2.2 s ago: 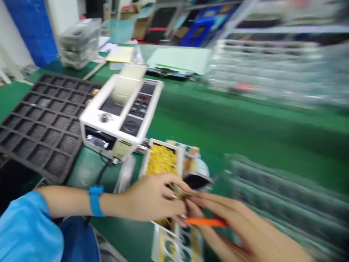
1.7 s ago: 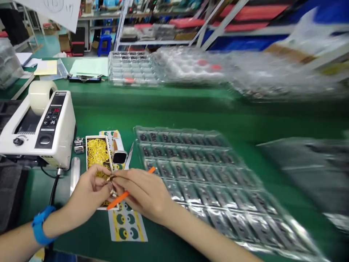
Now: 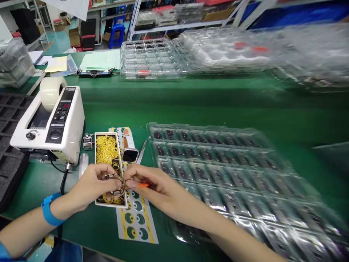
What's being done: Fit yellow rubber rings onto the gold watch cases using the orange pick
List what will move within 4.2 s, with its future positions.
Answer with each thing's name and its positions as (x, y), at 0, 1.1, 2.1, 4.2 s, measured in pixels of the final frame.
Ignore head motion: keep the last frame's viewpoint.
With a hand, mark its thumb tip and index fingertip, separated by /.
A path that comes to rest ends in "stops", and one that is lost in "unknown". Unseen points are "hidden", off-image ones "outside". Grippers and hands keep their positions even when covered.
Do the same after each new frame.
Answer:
orange pick: (143, 186) (141, 176) (140, 187) (194, 161)
gold watch case: (118, 186) (118, 180) (120, 186) (147, 162)
left hand: (130, 186)/(117, 183) (131, 182)/(120, 179) (125, 188)/(121, 188) (33, 177)/(35, 190)
right hand: (128, 180)/(129, 189) (122, 179)/(136, 190) (119, 194)/(132, 202) (153, 167)/(157, 173)

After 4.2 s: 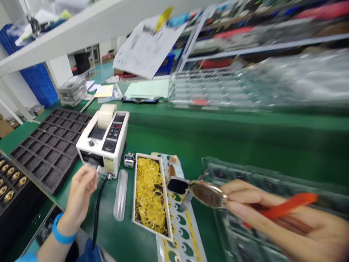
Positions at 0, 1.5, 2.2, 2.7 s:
orange pick: (284, 209) (292, 232) (234, 232) (232, 231)
gold watch case: (208, 194) (222, 210) (200, 221) (197, 221)
left hand: (96, 170)/(92, 180) (169, 182)/(158, 190) (196, 223)/(186, 230) (192, 223)/(185, 231)
right hand: (216, 200)/(223, 211) (268, 218)/(251, 231) (214, 219)/(211, 237) (209, 219)/(208, 238)

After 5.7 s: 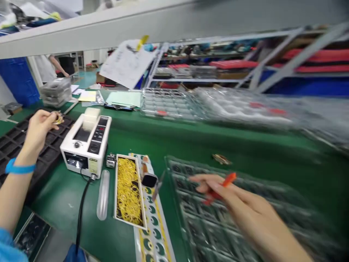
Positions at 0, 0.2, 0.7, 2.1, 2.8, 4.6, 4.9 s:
orange pick: (220, 188) (214, 187) (214, 224) (208, 210) (248, 238) outside outside
gold watch case: (58, 119) (133, 179) (151, 189) (153, 210) (143, 201) hidden (133, 178)
left hand: (63, 116)/(60, 122) (132, 168)/(125, 164) (148, 190)/(153, 178) (157, 218)/(166, 205) (155, 204)/(150, 197) unknown
right hand: (209, 179)/(200, 191) (219, 180)/(188, 184) (180, 207)/(175, 210) (188, 203)/(182, 205) (204, 213)/(184, 211) outside outside

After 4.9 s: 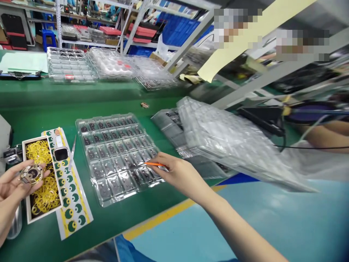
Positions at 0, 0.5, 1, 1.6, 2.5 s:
orange pick: (155, 164) (135, 158) (75, 174) (71, 198) (66, 166)
gold watch case: (32, 175) (38, 176) (43, 181) (40, 185) (44, 179)
small black watch component: hidden (134, 164) (57, 184) (42, 197) (43, 181)
left hand: (37, 178)/(30, 162) (41, 181)/(37, 164) (49, 193)/(54, 189) (40, 191)/(41, 195) (41, 186)/(47, 167)
right hand: (149, 163)/(148, 168) (131, 163)/(135, 165) (59, 183)/(58, 177) (61, 182)/(44, 197) (50, 174)/(54, 183)

